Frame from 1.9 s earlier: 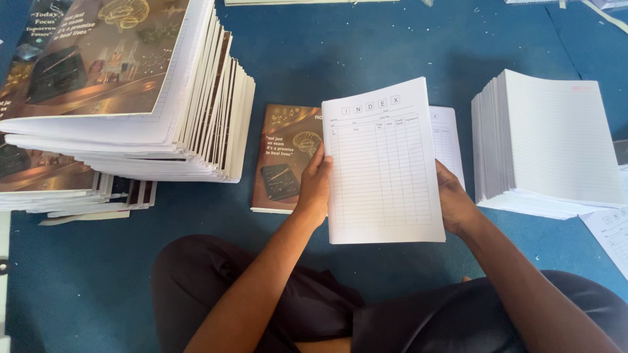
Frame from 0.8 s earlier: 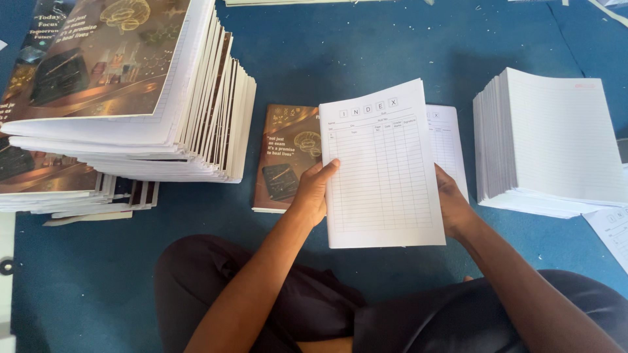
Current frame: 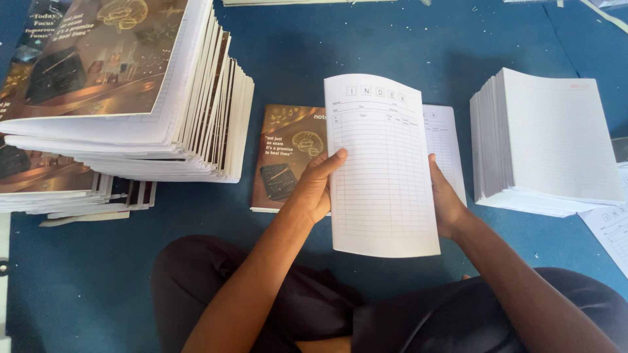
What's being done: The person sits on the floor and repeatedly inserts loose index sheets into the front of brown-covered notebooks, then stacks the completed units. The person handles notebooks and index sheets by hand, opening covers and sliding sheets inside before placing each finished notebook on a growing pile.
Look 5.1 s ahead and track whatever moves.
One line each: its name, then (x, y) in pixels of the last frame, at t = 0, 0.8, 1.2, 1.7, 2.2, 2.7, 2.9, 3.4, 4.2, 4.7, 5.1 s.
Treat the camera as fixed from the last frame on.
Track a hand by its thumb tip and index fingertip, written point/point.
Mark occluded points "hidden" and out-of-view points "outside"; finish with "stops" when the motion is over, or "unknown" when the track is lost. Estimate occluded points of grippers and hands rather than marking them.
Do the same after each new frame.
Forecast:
white page bundle with index front: (381, 167) (377, 166) (394, 157) (413, 147) (419, 147) (417, 151) (395, 155) (374, 165) (364, 161) (368, 180) (377, 190)
brown noteX notebook cover: (290, 157) (290, 157) (290, 157) (302, 158) (303, 160) (300, 155) (299, 152) (306, 149) (300, 133) (320, 131) (341, 138)
left hand: (341, 152)/(356, 149) (339, 158)/(346, 155) (321, 158)/(322, 158) (314, 223)/(317, 189) (315, 208)/(315, 200) (310, 172)/(306, 171) (314, 169)/(309, 170) (336, 180)/(331, 182) (297, 156)/(289, 147) (290, 154)/(270, 135) (303, 156)/(288, 127)
right hand: (426, 155)/(403, 163) (399, 183)/(404, 171) (413, 172)/(418, 159) (430, 165)/(433, 152) (434, 164)/(439, 152) (429, 166)/(435, 156) (408, 169)/(413, 156) (376, 176)/(379, 167) (374, 173)/(379, 162) (373, 178)/(373, 163) (382, 184)/(380, 162)

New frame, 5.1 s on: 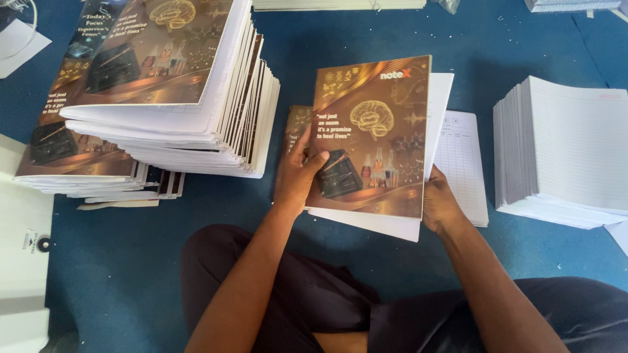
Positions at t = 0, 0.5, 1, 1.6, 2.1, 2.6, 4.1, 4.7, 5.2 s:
brown noteX notebook cover: (370, 137) (381, 149) (383, 151) (384, 149) (377, 156) (368, 150) (211, 21) (134, 43) (152, 54)
left hand: (328, 155)/(313, 127) (333, 160)/(320, 128) (336, 162)/(322, 130) (340, 164)/(325, 135) (338, 167)/(325, 138) (331, 164)/(315, 134) (315, 150)/(322, 156) (305, 146)/(316, 145) (315, 152)/(318, 146)
right hand: (403, 186)/(401, 164) (408, 178)/(407, 164) (407, 180)/(406, 171) (404, 182)/(401, 171) (400, 184)/(399, 172) (412, 170)/(414, 158) (279, 13)/(283, 12) (179, 54)/(181, 44) (197, 74)/(202, 70)

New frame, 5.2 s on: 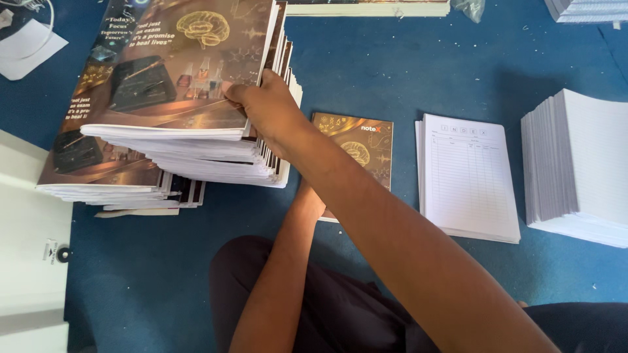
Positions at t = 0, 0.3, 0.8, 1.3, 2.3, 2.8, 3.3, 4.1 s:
folded white index sheet: (469, 176) (469, 176) (469, 176) (469, 176) (469, 176) (473, 173) (477, 172) (484, 166)
left hand: (336, 161)/(338, 155) (325, 153)/(334, 153) (329, 157)/(336, 155) (336, 154)/(344, 161) (405, 213)/(412, 200) (411, 241)/(435, 215) (411, 244)/(433, 217) (398, 188)/(397, 179)
right hand: (227, 84)/(230, 80) (239, 94)/(266, 76) (239, 97)/(274, 83) (287, 74)/(304, 70) (469, 210)/(500, 205) (460, 221)/(518, 222) (461, 223)/(486, 225) (457, 205)/(459, 191)

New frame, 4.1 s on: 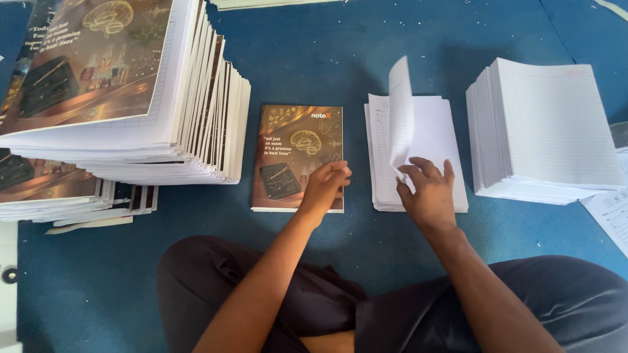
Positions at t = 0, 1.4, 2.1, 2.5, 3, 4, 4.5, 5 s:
folded white index sheet: (412, 142) (375, 154) (379, 154) stops
bundle of ruled pages: (557, 123) (557, 123) (557, 123) (554, 120) (552, 124) (448, 90) (402, 72) (388, 69)
left hand: (345, 173)/(346, 165) (303, 157)/(307, 162) (301, 175)/(295, 166) (302, 176)/(292, 164) (301, 173)/(294, 165) (352, 157)/(354, 145) (464, 111)/(416, 90) (400, 111)/(392, 102)
right hand: (402, 183)/(403, 170) (381, 189)/(390, 182) (551, 136)/(572, 129) (569, 154)/(589, 161) (579, 158)/(584, 165) (485, 126)/(492, 108) (440, 148)/(451, 122) (391, 178)/(409, 145)

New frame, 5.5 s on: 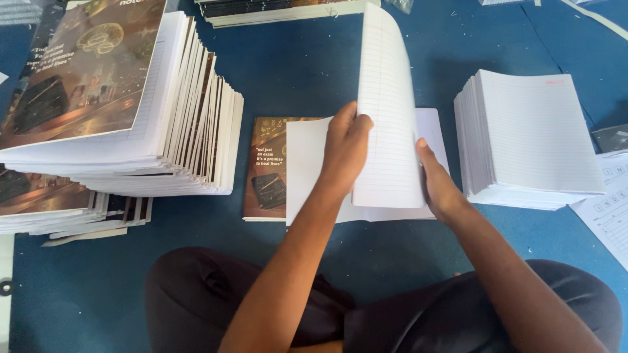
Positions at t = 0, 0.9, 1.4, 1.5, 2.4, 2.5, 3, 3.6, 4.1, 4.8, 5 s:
folded white index sheet: (319, 167) (319, 167) (332, 167) (332, 167) (336, 156) (336, 152) (361, 153) (350, 158) (362, 152) (357, 149) (356, 149)
bundle of ruled pages: (388, 118) (408, 123) (414, 141) (410, 143) (399, 147) (398, 149) (407, 147) (392, 144) hidden hidden hidden
left hand: (368, 118)/(380, 115) (313, 170)/(296, 159) (313, 203)/(279, 179) (310, 201)/(280, 180) (310, 160)/(328, 165) (342, 177)/(346, 177) (368, 197)/(374, 187) (363, 189)/(353, 159) (321, 157)/(317, 135) (316, 156)/(308, 135) (315, 156)/(307, 134)
right hand: (418, 140)/(404, 147) (433, 149)/(437, 132) (439, 159)/(447, 146) (435, 160)/(444, 146) (422, 166)/(431, 155) (420, 166)/(430, 155) (414, 168)/(421, 157) (395, 172)/(399, 159) (402, 163)/(396, 156) (399, 165)/(389, 161) (398, 167)/(387, 162)

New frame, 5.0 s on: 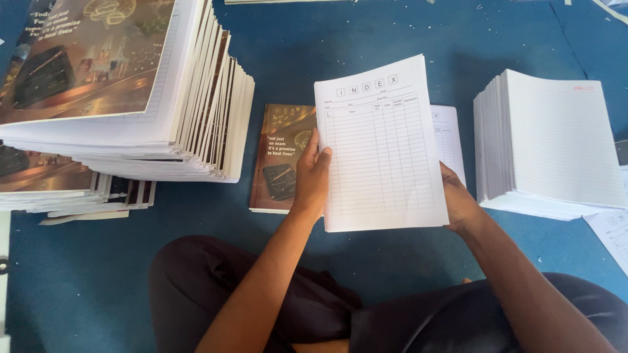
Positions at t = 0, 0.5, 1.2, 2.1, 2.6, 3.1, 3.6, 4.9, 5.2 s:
folded white index sheet: (381, 147) (379, 147) (375, 153) (390, 153) (384, 153) (403, 146) (418, 144) (404, 164) (406, 157)
brown noteX notebook cover: (282, 157) (282, 157) (282, 157) (282, 157) (282, 157) (282, 157) (313, 166) (324, 152) (328, 152)
left hand: (330, 150)/(321, 127) (331, 151)/(325, 127) (335, 155)/(341, 155) (348, 149)/(359, 146) (345, 149)/(350, 147) (337, 173)/(334, 167) (322, 226)/(319, 189) (352, 192)/(347, 180) (332, 174)/(336, 163)
right hand: (416, 167)/(403, 161) (416, 166)/(404, 163) (406, 179)/(403, 165) (415, 160)/(401, 158) (410, 175)/(415, 166) (426, 166)/(427, 155) (440, 164)/(442, 156) (409, 176)/(411, 168) (408, 175)/(411, 166)

